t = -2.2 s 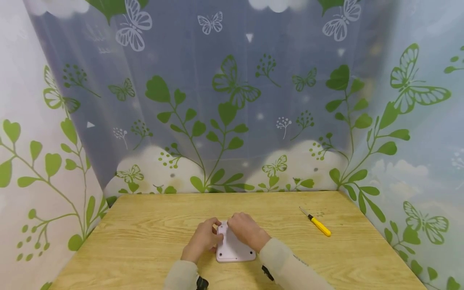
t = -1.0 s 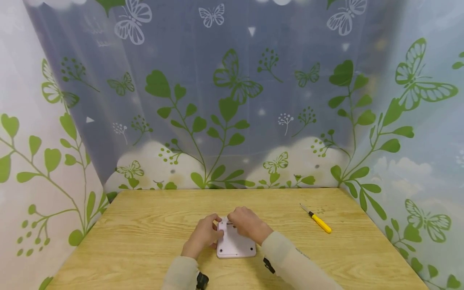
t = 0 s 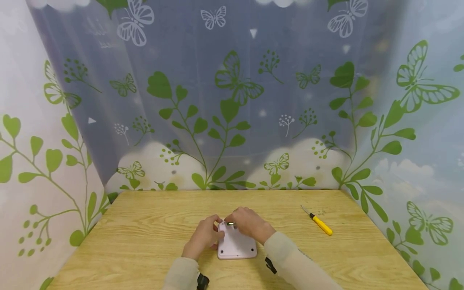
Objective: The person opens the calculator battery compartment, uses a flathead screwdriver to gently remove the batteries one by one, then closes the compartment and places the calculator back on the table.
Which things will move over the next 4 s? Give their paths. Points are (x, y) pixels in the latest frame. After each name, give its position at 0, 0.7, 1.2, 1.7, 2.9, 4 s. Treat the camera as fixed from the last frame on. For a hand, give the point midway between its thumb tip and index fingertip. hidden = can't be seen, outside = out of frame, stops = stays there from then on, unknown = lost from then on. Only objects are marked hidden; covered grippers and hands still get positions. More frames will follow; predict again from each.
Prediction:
small pink battery cover: (231, 222) (232, 221) (232, 221) (234, 220) (240, 216) (247, 215)
right hand: (230, 219) (232, 218) (233, 218) (232, 217) (240, 212) (246, 212)

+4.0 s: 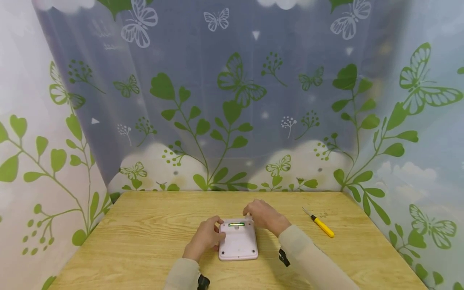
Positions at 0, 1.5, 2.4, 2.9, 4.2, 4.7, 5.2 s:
small pink battery cover: (249, 216) (257, 216) (266, 214) hidden hidden hidden hidden
right hand: (247, 213) (255, 213) (263, 211) (267, 212) (268, 212) (270, 211) (274, 210)

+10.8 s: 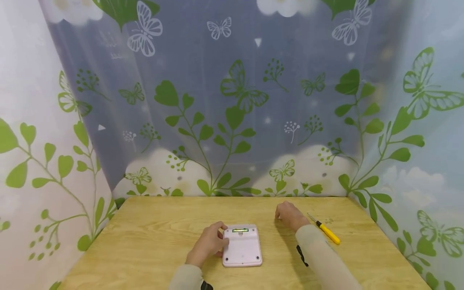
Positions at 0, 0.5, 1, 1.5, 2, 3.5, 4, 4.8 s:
right hand: (276, 215) (276, 215) (276, 215) (274, 212) (287, 211) (319, 221) stops

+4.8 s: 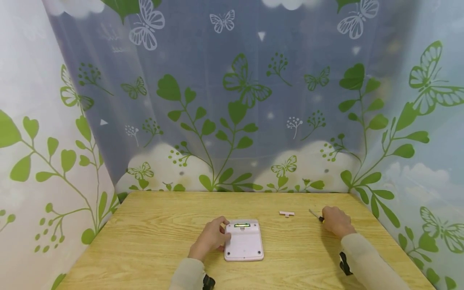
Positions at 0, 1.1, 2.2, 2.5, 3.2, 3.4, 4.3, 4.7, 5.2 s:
yellow-handled screwdriver: (324, 221) (306, 216) (289, 218) (286, 219) (286, 223) (287, 225) (286, 223) stops
right hand: (321, 217) (302, 215) (284, 217) (282, 217) (282, 220) (283, 222) (285, 219) (283, 219) (280, 218)

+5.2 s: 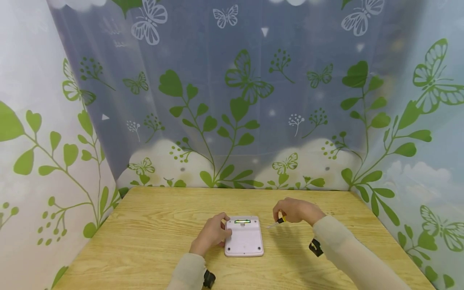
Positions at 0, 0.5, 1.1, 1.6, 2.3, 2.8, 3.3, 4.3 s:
yellow-handled screwdriver: (283, 219) (280, 218) (273, 213) (269, 210) (262, 210) (256, 214) (254, 215) (264, 212)
right hand: (281, 215) (279, 214) (272, 209) (269, 208) (261, 208) (259, 210) (258, 208) (263, 211)

